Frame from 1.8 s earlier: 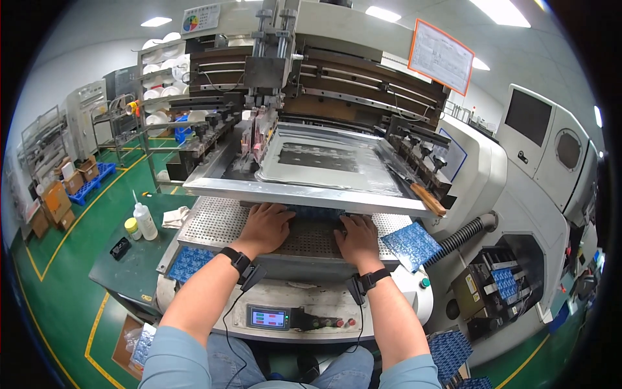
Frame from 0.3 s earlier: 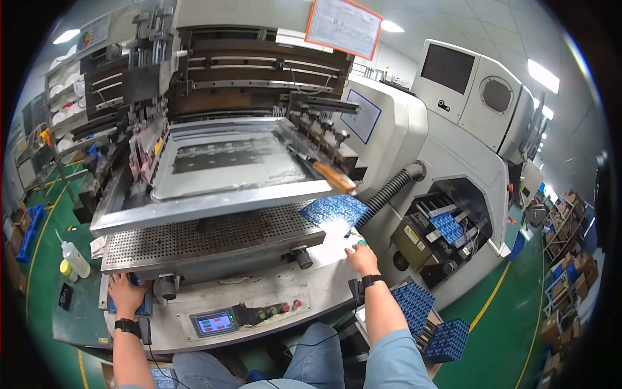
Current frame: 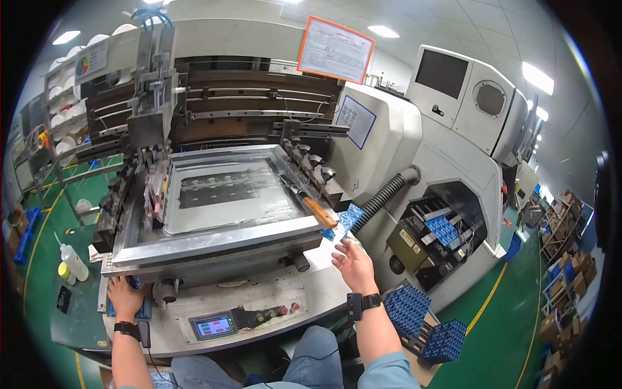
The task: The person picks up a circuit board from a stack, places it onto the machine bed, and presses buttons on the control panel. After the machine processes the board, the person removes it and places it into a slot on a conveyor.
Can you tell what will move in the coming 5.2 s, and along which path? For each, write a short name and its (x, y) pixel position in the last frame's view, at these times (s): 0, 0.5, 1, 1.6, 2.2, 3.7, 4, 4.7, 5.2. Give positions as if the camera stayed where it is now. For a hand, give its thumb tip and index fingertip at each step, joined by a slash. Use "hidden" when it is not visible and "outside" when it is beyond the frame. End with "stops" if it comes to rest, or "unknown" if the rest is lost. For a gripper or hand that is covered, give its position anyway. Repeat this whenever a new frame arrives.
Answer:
blue circuit board: (343, 222) (343, 233) (396, 262) (426, 282) (414, 284) (443, 332) (443, 333) hidden hidden
right hand: (351, 243)/(343, 243) (355, 234)/(351, 235) (409, 286)/(403, 287) (429, 320)/(425, 317) (424, 322)/(421, 319) (451, 338)/(449, 341) (450, 339)/(448, 343) (445, 340)/(447, 348) (379, 349)/(382, 345)

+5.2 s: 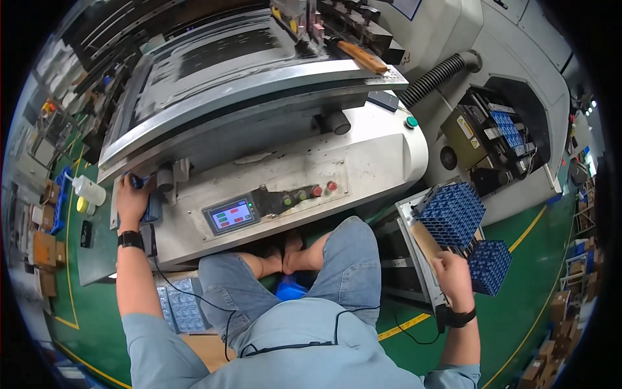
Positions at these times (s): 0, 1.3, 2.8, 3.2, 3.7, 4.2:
blue circuit board: hidden (218, 64) (372, 69) (376, 80) (374, 70) (374, 70)
blue circuit board: (143, 197) (143, 197) (149, 199) (144, 209) (144, 212) (101, 162)
left hand: (146, 181)/(129, 175) (161, 182)/(136, 174) (151, 190)/(131, 179) (134, 222)/(124, 226) (139, 230)/(149, 232) (88, 187)/(97, 189)
right hand: (436, 261)/(439, 257) (343, 185)/(343, 175) (427, 66)/(421, 69) (423, 79)/(416, 82) (366, 85)/(365, 71) (275, 75)/(274, 53)

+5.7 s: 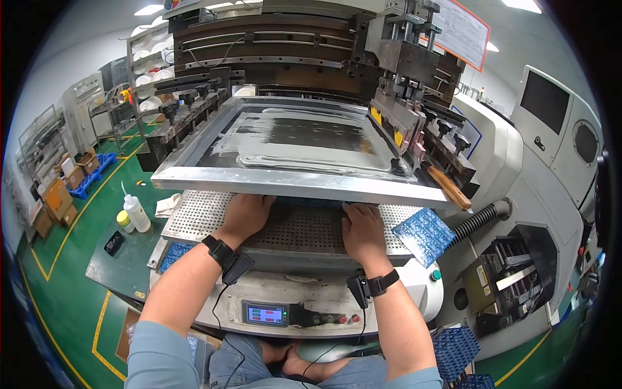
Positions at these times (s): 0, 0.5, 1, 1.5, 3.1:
blue circuit board: (425, 236) (425, 236) (425, 236) (425, 236) (464, 210)
left hand: (274, 195)/(268, 187) (272, 195)/(268, 187) (278, 208)/(289, 199) (275, 209)/(287, 197) (190, 232)/(172, 203)

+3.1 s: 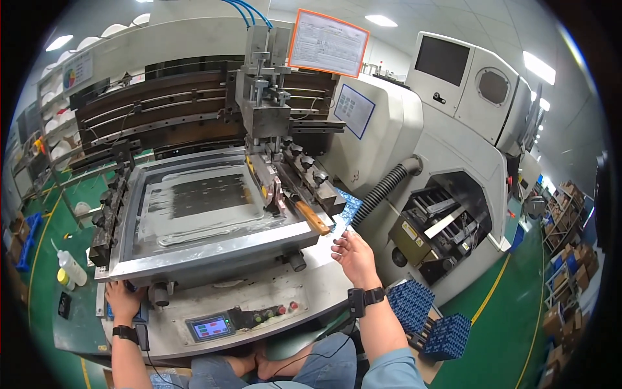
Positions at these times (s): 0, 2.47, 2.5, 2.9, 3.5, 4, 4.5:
blue circuit board: (344, 214) (434, 332) (434, 333) (436, 333) hidden hidden hidden
blue circuit board: hidden hidden hidden hidden (420, 313) (458, 293) (444, 231)
left hand: (141, 290)/(119, 272) (113, 288)/(110, 282) (113, 287)/(109, 282) (125, 284)/(118, 276) (116, 287)/(108, 276) (117, 287)/(107, 273) (123, 289)/(110, 274)
right hand: (351, 233)/(344, 235) (441, 338)/(441, 342) (441, 338)/(441, 342) (444, 332)/(446, 336) (421, 323)/(420, 327) (467, 303)/(463, 307) (451, 246)/(448, 248)

